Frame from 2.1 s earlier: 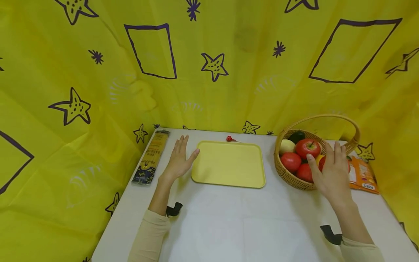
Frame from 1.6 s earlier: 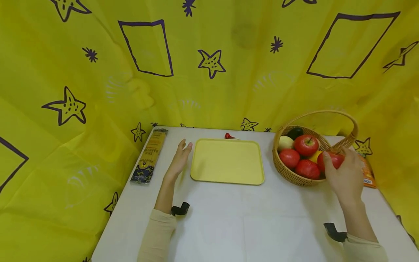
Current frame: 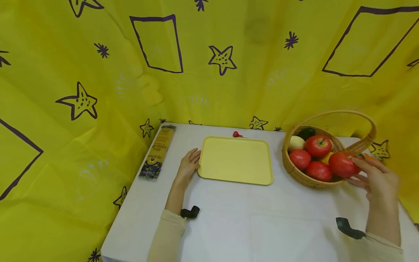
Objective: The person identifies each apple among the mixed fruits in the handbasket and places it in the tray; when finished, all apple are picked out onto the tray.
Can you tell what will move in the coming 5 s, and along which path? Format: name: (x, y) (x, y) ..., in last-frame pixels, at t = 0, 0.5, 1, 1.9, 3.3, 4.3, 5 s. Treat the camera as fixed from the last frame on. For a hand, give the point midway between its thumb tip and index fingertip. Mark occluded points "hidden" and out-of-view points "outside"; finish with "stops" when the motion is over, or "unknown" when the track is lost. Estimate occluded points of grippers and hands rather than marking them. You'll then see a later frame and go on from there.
red apple with stem: (342, 164) (340, 162) (336, 158) (320, 149) (280, 145) (252, 140) (234, 141)

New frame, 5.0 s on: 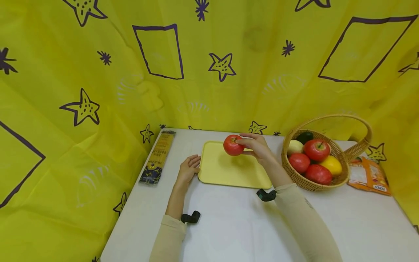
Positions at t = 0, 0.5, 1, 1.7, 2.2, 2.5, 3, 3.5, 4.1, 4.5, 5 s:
red apple with stem: (234, 145) (223, 144) (217, 145) (213, 149) stops
right hand: (242, 137) (231, 137) (223, 138) (219, 140) (222, 139) (229, 137) (246, 131) (268, 124) (294, 127) (310, 129) (329, 128)

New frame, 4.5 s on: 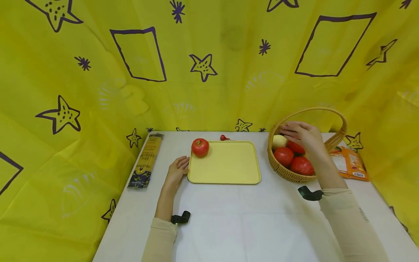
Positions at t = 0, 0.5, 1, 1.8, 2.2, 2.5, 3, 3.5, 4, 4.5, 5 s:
red apple with stem: (298, 146) (298, 146) (298, 146) (299, 142) (299, 142) (299, 141) (300, 141) (293, 139) (285, 143) (277, 144) (269, 144)
right hand: (290, 123) (307, 122) (313, 124) (305, 137) (306, 137) (308, 137) (309, 135) (304, 135) (295, 137) (287, 138) (278, 137)

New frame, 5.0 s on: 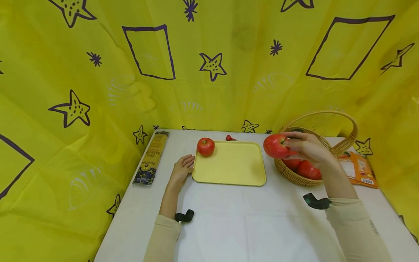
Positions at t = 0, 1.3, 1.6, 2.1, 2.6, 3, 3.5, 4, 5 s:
red apple with stem: (278, 146) (245, 146) (241, 148) (237, 150) (234, 152) (232, 152) (224, 148) stops
right hand: (287, 139) (253, 140) (248, 142) (244, 145) (240, 146) (239, 146) (236, 144) (240, 141) (273, 137)

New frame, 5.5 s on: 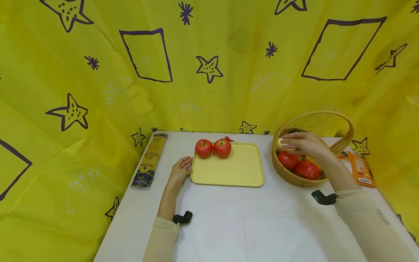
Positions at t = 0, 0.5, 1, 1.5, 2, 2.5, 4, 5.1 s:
red tomato-like fruit: (306, 170) (306, 170) (306, 170) (306, 170) (307, 171) (308, 170) (306, 155) (292, 149)
right hand: (287, 139) (299, 144) (309, 153) (306, 163) (303, 166) (307, 162) (308, 146) (298, 143)

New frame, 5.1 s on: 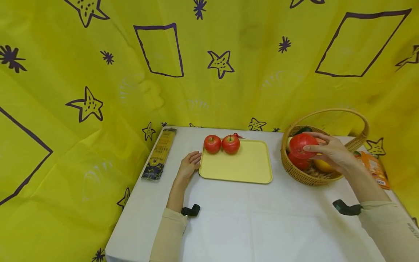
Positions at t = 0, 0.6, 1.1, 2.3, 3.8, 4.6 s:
red tomato-like fruit: (304, 146) (295, 142) (284, 142) (257, 145) (223, 152) (215, 159)
right hand: (310, 141) (299, 137) (288, 137) (257, 143) (223, 151) (215, 157)

